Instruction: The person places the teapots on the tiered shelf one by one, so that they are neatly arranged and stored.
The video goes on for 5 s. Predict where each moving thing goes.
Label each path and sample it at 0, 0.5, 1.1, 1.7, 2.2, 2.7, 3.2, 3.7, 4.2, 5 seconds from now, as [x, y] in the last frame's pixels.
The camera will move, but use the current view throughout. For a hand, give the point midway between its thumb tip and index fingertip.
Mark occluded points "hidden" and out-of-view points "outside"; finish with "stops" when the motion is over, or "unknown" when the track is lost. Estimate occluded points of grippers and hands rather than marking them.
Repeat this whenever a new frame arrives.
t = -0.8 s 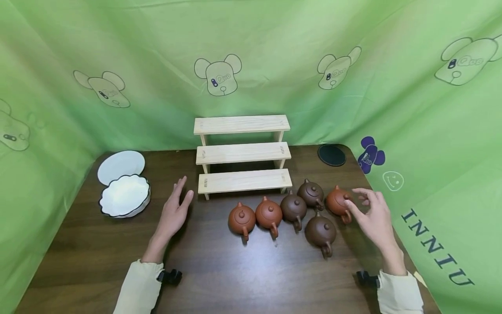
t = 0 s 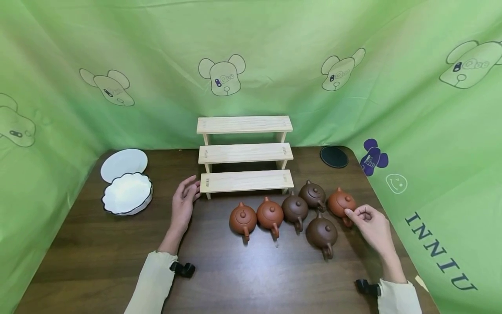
red clay teapot: [340, 203] [341, 204] [341, 204] [341, 202] [348, 193] [349, 184] [334, 176] [311, 169] [291, 161] [267, 148]
right hand: [356, 215] [354, 219] [348, 219] [349, 217] [354, 208] [354, 199] [341, 191] [317, 186] [297, 176] [268, 162]

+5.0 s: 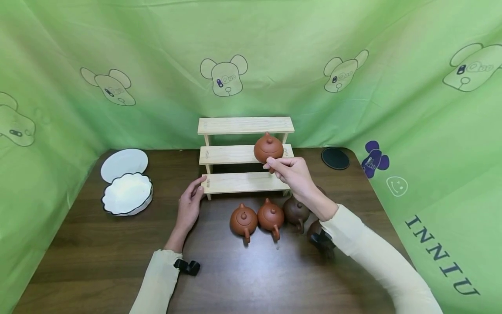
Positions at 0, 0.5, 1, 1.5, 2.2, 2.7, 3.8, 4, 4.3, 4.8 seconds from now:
red clay teapot: [268, 149] [254, 138] [244, 125] [236, 120] [232, 116] stops
right hand: [270, 164] [253, 152] [244, 138] [235, 132] [231, 125] [232, 125] [254, 130] [260, 135] [265, 143] [276, 155]

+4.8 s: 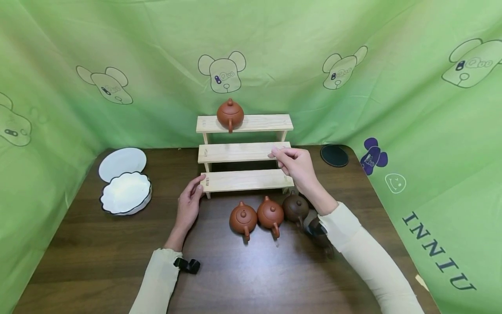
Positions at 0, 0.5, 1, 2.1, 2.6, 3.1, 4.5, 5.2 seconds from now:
dark brown clay teapot: [318, 234] [318, 234] [318, 234] [318, 234] [318, 234] [318, 234] [321, 232] [325, 225]
right hand: [275, 153] [288, 165] [304, 178] [326, 197] [333, 213] [340, 233] [332, 256] [342, 248]

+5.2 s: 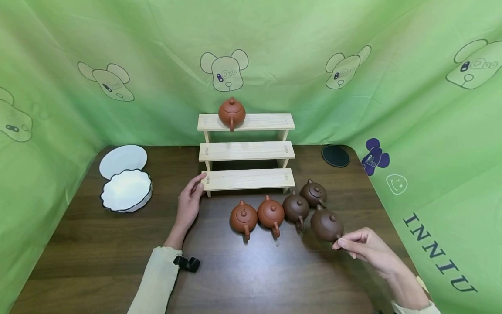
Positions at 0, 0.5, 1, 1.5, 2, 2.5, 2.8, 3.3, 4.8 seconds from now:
dark brown clay teapot: [326, 225] [313, 206] [301, 186] [294, 161] [283, 140] [279, 128] [276, 122] [271, 116] [269, 113]
right hand: [342, 248] [330, 225] [314, 202] [305, 174] [288, 150] [282, 137] [278, 130] [272, 124] [272, 121]

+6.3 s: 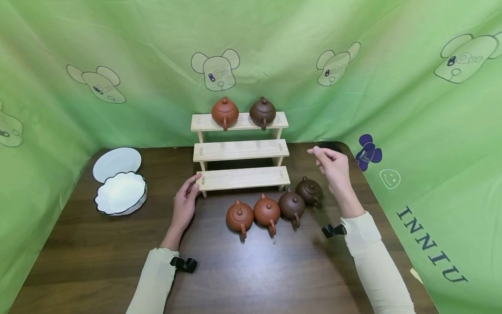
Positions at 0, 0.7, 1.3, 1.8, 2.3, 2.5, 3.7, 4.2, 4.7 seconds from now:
dark brown clay teapot: [309, 191] [309, 191] [309, 191] [309, 191] [308, 192] [308, 192] [313, 183] [309, 179] [298, 173]
right hand: [316, 149] [324, 177] [324, 197] [325, 201] [321, 204] [319, 205] [321, 196] [320, 189] [308, 183]

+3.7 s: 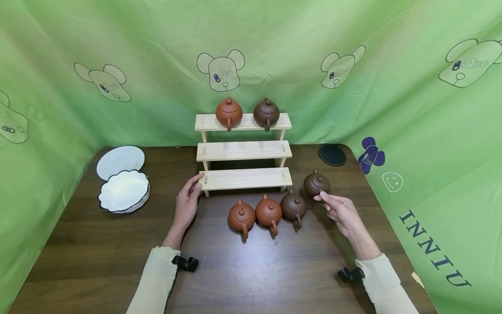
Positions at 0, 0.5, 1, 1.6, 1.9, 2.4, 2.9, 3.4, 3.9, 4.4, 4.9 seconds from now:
dark brown clay teapot: [317, 184] [313, 181] [303, 174] [283, 167] [274, 163] [257, 157] [243, 155] [235, 151] [228, 145] stops
right hand: [323, 197] [322, 191] [311, 184] [290, 177] [279, 173] [259, 168] [242, 165] [233, 160] [224, 154] stops

